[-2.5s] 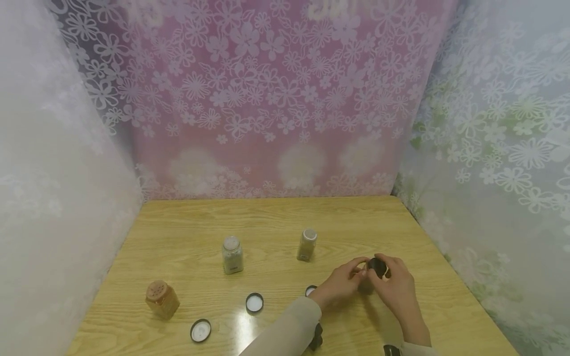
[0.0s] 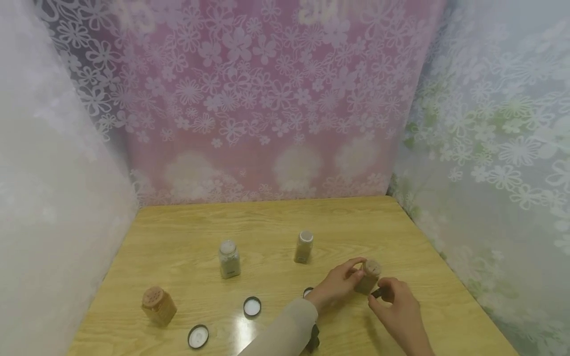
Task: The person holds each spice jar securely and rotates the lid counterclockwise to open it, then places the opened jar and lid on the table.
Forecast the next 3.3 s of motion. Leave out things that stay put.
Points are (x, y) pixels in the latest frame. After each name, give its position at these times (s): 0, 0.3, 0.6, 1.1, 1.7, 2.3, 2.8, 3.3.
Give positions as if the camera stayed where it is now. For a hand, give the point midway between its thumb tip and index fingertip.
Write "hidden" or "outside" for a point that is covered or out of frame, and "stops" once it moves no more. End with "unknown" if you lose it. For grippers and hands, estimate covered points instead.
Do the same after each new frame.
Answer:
black jar lid with white lining: (381, 293) (371, 303) (363, 314) (361, 319) (359, 322) (359, 322) hidden hidden
left hand: (371, 265) (369, 264) (369, 264) (366, 264) (356, 262) (287, 233) (253, 224) (267, 222)
right hand: (378, 291) (369, 302) (366, 311) (364, 317) (364, 306) (326, 274) (303, 237) (299, 222)

